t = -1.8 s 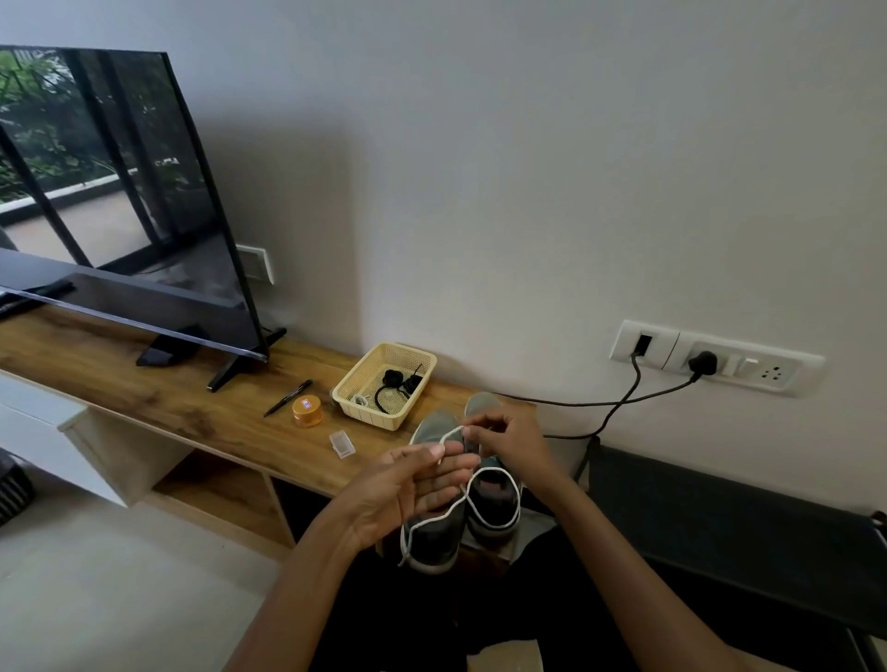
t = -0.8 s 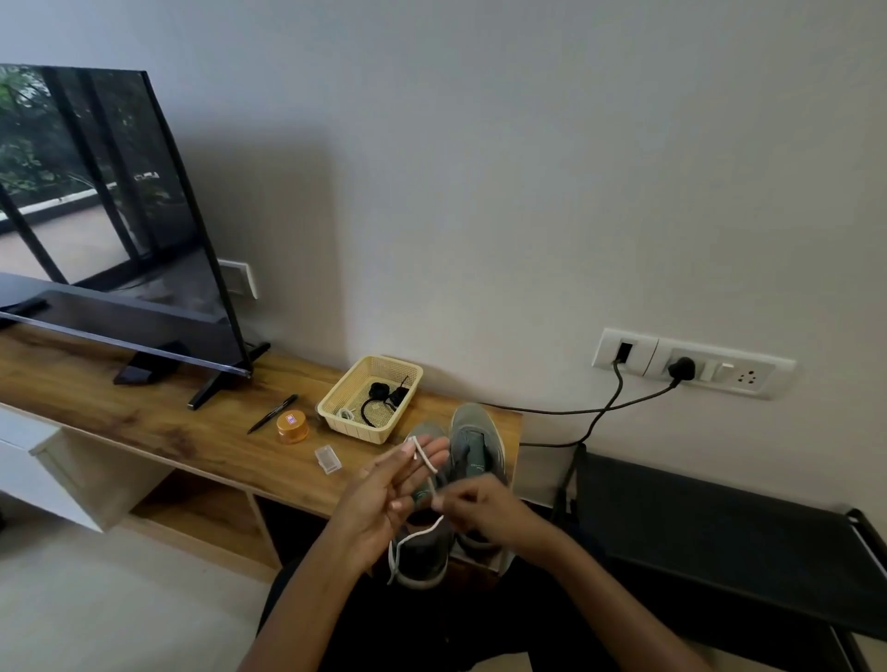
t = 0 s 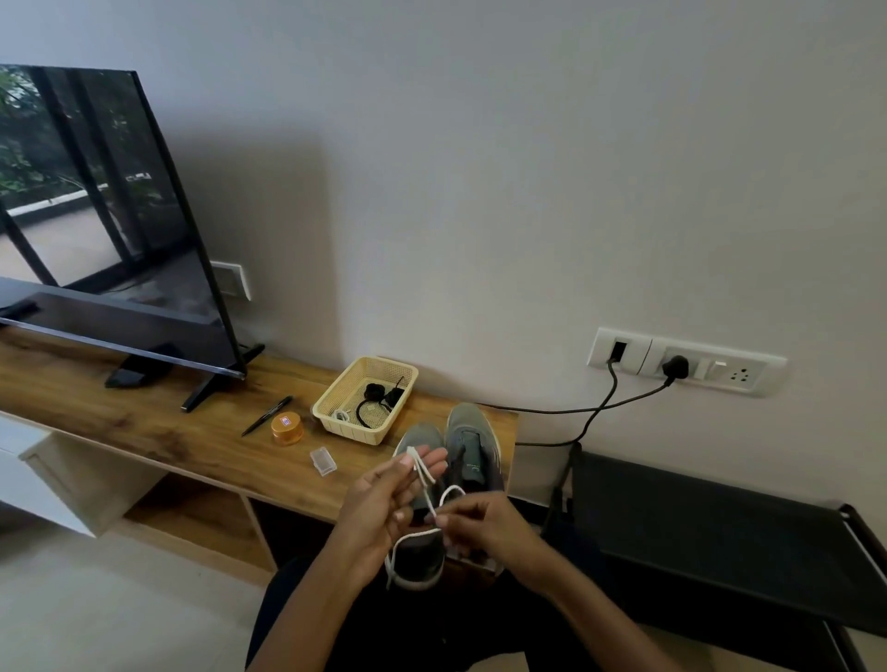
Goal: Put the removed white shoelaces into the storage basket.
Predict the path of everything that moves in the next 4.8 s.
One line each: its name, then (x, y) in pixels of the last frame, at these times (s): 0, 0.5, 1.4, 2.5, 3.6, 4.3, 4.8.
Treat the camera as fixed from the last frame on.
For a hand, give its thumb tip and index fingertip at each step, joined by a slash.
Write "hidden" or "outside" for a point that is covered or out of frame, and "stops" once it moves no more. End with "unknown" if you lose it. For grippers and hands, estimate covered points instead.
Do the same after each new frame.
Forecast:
white shoelace: (428, 496) (451, 494) (434, 473) (434, 496) (447, 500) (425, 442) (421, 426)
left hand: (413, 458)/(432, 452) (441, 484)/(466, 490) (426, 462)/(450, 455) (432, 488)/(449, 481) (444, 488)/(467, 498) (419, 433)/(431, 437) (408, 408)/(421, 425)
right hand: (439, 518)/(429, 523) (454, 448)/(448, 447) (448, 494)/(441, 498) (458, 516)/(447, 514) (449, 477)/(451, 478) (432, 432)/(428, 422) (417, 416)/(412, 413)

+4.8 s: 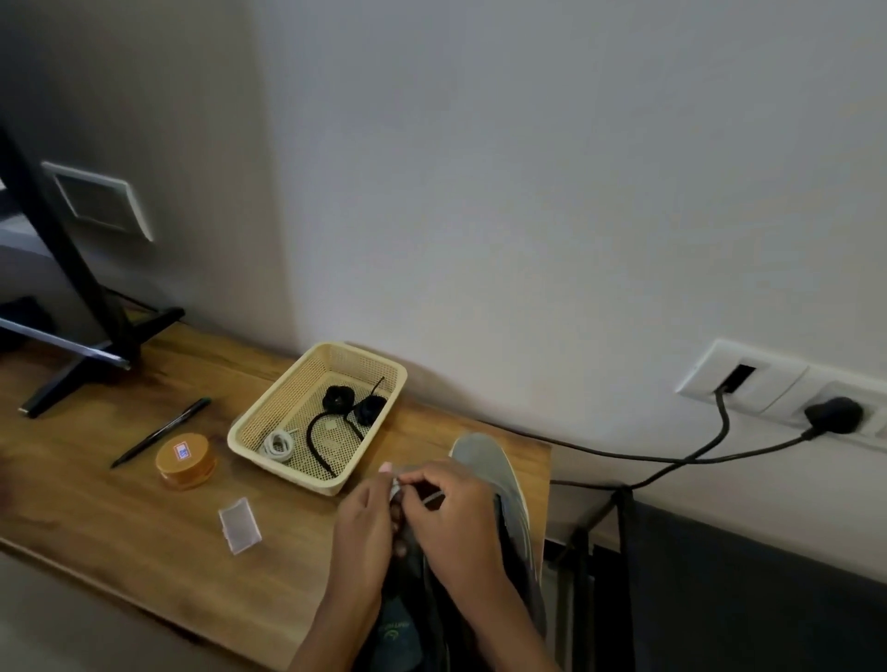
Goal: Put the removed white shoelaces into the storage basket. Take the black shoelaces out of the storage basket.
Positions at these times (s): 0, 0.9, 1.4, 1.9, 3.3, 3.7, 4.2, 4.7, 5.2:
white shoelace: (407, 492) (396, 497) (370, 460) (304, 462) hidden (305, 462) stops
black shoelace: (369, 409) (369, 409) (369, 409) (369, 409) (376, 382) (432, 518) (474, 459) (428, 486) (447, 478)
left hand: (388, 461)/(409, 498) (379, 456)/(411, 474) (332, 454)/(338, 444) (259, 461)/(265, 445) (306, 451)/(314, 434) (390, 472)/(418, 492) (366, 479)/(360, 448) (415, 472)/(400, 446) (403, 498)/(401, 488)
right hand: (403, 480)/(394, 473) (410, 473)/(406, 468) (391, 444)/(385, 442) (313, 446)/(303, 450) (391, 382)/(380, 377) (439, 510)/(430, 505) (491, 470)/(482, 447) (444, 457)/(429, 460) (595, 416)/(596, 401)

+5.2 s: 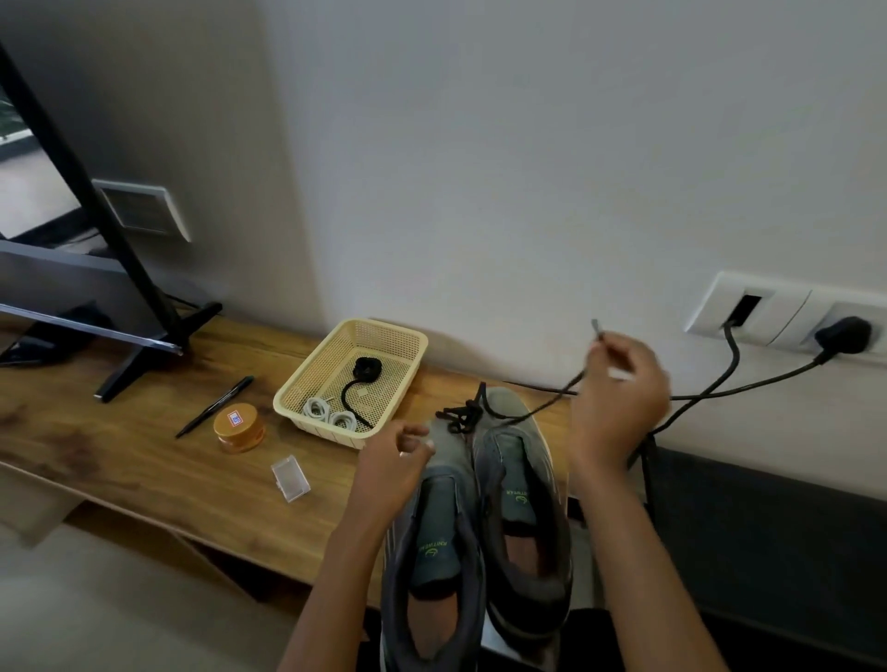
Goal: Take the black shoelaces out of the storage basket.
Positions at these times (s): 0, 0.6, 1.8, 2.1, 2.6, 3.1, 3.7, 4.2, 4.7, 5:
left hand: (431, 439)/(429, 432) (464, 480)/(453, 510) (440, 476)/(440, 470) (446, 478)/(442, 471) (447, 477)/(445, 480) (433, 469)/(432, 484) (432, 466)/(427, 479) (406, 454)/(412, 458) (436, 471)/(432, 455) (414, 455)/(410, 454)
right hand: (597, 344)/(598, 330) (468, 451)/(463, 459) (454, 458)/(457, 459) (454, 464)/(457, 466) (465, 458)/(457, 454) (482, 467)/(467, 420) (425, 458)/(450, 451) (443, 464)/(454, 453) (433, 464)/(449, 450) (444, 459)/(452, 454)

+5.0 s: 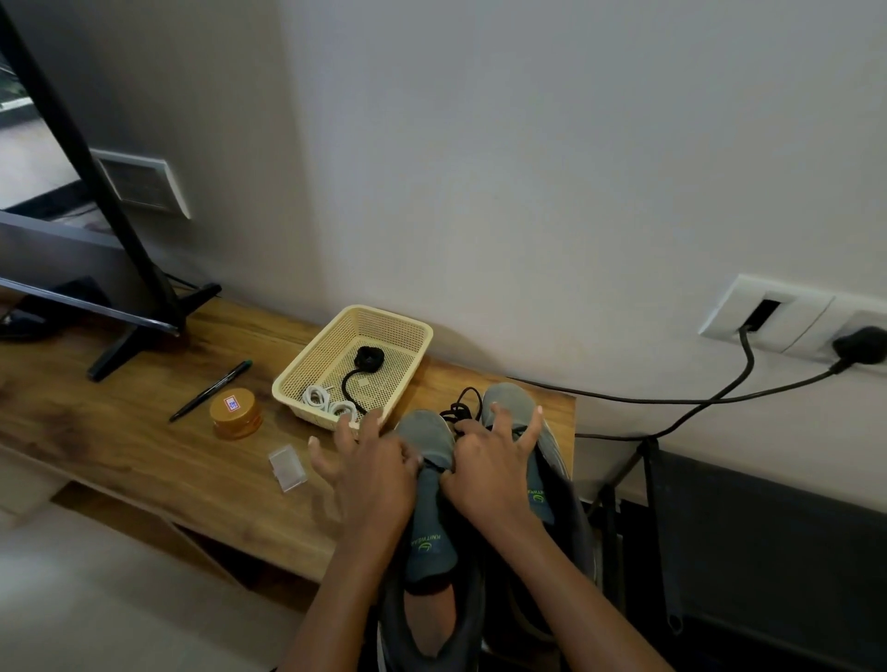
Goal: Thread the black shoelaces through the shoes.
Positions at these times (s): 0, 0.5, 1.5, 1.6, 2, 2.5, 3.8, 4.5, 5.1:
black shoelace: (460, 410) (461, 414) (454, 415) (454, 416) (453, 420) (432, 463) (486, 396) (462, 414) (440, 440)
left hand: (417, 449)/(413, 448) (425, 448)/(425, 430) (384, 431)/(381, 400) (423, 452)/(425, 432) (432, 462)/(430, 453) (329, 455)/(318, 446) (348, 367)/(353, 355) (434, 405)/(426, 361) (420, 434)/(419, 447)
right hand: (449, 454)/(456, 450) (452, 457)/(458, 457) (455, 453)/(454, 456) (450, 453)/(453, 453) (449, 453)/(455, 453) (472, 454)/(470, 456) (557, 399)/(538, 398) (439, 411)/(436, 402) (443, 434)/(444, 431)

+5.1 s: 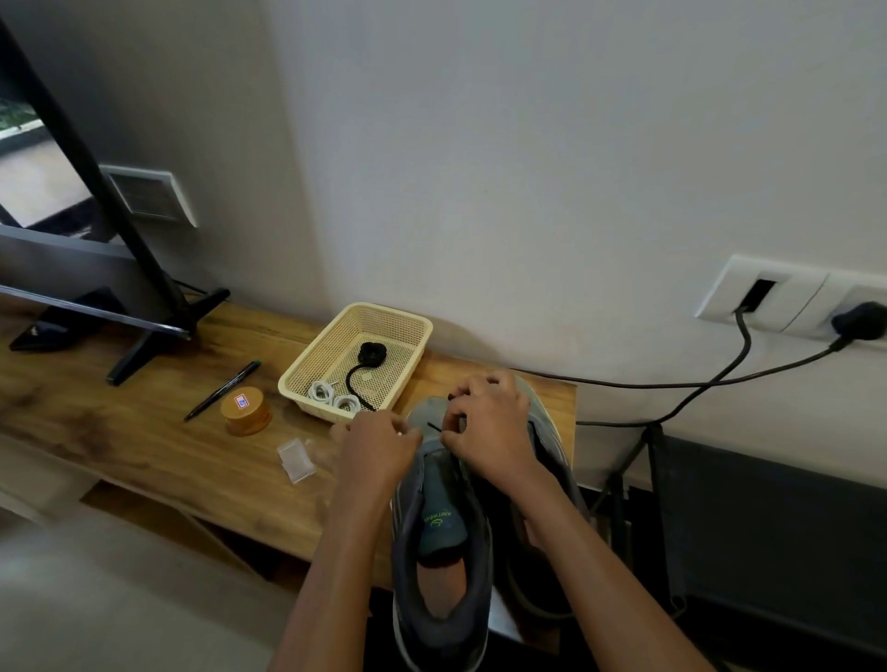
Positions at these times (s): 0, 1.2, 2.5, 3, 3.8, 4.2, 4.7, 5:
black shoelace: (438, 428) (470, 403) (465, 402) (431, 456) (401, 452) (429, 451) (426, 453) (419, 454)
grey sneaker: (441, 527) (426, 531) (419, 534) (415, 533) (423, 530) stops
left hand: (419, 424)/(419, 436) (400, 458)/(406, 463) (399, 456)/(395, 456) (390, 443)/(391, 462) (273, 409)/(260, 411) (410, 450)/(406, 452) (366, 440)/(368, 447) (228, 412)/(201, 415)
right hand: (441, 422)/(442, 419) (438, 444)/(437, 443) (435, 451)/(438, 448) (440, 438)/(445, 431) (448, 450)/(458, 441) stops

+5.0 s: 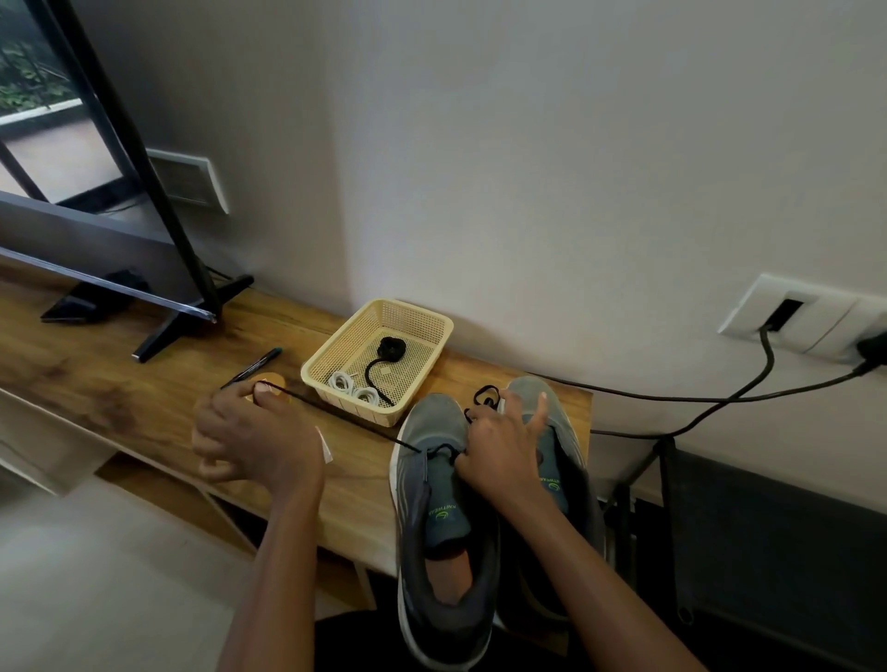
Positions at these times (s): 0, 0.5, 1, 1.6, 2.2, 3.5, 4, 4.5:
black shoelace: (438, 449) (443, 450) (435, 453) (441, 451) (439, 450) (437, 449) (443, 455) (475, 588)
left hand: (258, 395)/(230, 395) (411, 439)/(413, 434) (329, 426)/(316, 427) (363, 337)/(365, 336) (344, 319)/(363, 294) (356, 306)/(362, 294) (358, 288)/(365, 268) (323, 57)/(343, 33)
right hand: (468, 442)/(472, 436) (467, 442)/(474, 440) (470, 442)/(471, 438) (527, 380)/(516, 384) (491, 383)/(477, 388) (482, 421)/(495, 411) (585, 248)/(586, 228) outside

